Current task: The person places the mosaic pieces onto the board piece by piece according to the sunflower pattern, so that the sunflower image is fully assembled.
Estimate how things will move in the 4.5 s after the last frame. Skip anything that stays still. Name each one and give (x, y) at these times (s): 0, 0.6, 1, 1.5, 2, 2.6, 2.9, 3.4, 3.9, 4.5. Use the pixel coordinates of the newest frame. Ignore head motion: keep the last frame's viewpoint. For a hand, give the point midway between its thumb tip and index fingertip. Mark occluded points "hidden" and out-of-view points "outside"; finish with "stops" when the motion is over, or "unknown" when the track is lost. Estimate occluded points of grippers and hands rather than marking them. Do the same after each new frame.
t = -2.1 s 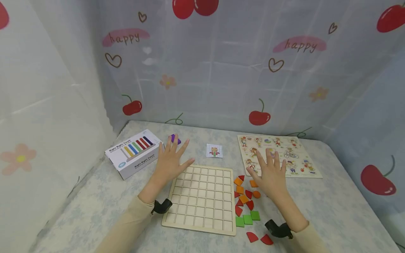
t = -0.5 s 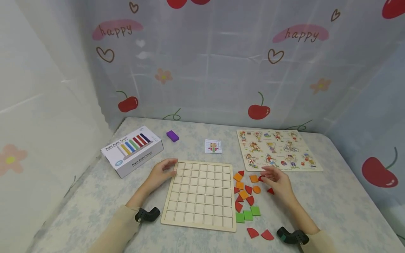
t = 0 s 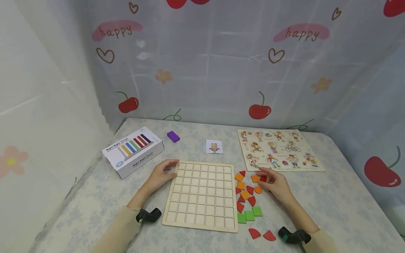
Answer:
orange square tile: (255, 179) (254, 175) (227, 169) (205, 171) (205, 173) stops
right hand: (259, 174) (257, 173) (232, 167) (209, 171) (208, 173) (207, 174) (208, 171) (232, 159) (245, 167) (245, 171)

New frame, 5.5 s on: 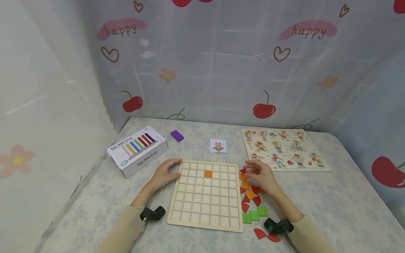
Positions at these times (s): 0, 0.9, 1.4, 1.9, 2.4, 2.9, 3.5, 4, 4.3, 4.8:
red triangle tile: (243, 170) (216, 174) stops
right hand: (246, 168) (218, 171) (217, 172) (216, 172) (228, 168) (251, 168) (268, 170) (276, 178) (279, 185) (279, 186)

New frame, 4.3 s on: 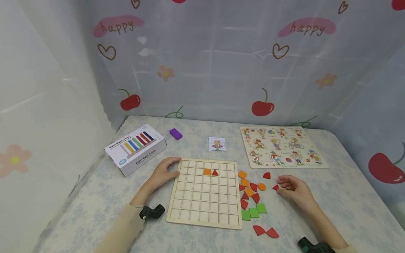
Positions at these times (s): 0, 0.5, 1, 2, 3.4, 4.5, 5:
red triangle tile: (276, 188) (276, 187) (256, 178) (201, 167) (200, 171) stops
right hand: (277, 182) (277, 183) (258, 174) (203, 165) (200, 170) (227, 160) (248, 166)

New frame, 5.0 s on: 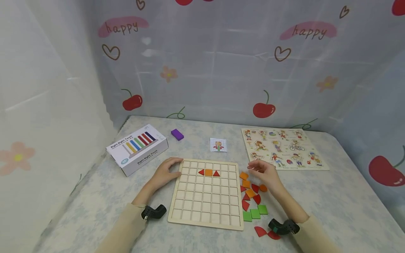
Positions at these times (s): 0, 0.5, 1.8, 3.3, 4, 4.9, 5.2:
orange square tile: (244, 176) (243, 175) (239, 169) (200, 179) stops
right hand: (249, 167) (244, 173) (240, 168) (201, 178) (201, 177) (252, 174) (261, 181)

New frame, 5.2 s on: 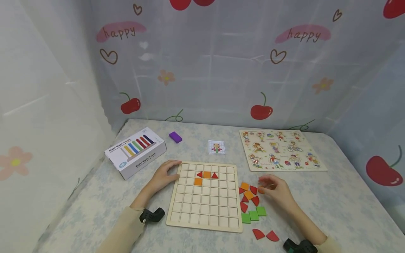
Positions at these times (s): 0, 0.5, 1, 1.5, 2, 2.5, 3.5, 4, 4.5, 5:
orange round tile: (261, 190) (262, 189) (262, 188) (260, 185) (236, 177) (213, 176) (206, 181) stops
right hand: (260, 183) (262, 185) (261, 185) (259, 182) (235, 176) (213, 175) (206, 181) (207, 180) (231, 176) (246, 183)

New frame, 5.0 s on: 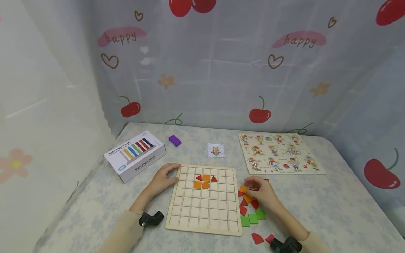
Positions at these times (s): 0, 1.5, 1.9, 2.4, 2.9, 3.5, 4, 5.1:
orange square tile: (244, 189) (223, 184) (214, 185) stops
right hand: (245, 186) (225, 184) (216, 185) (216, 185) (230, 178) (243, 190) (239, 193) (241, 190)

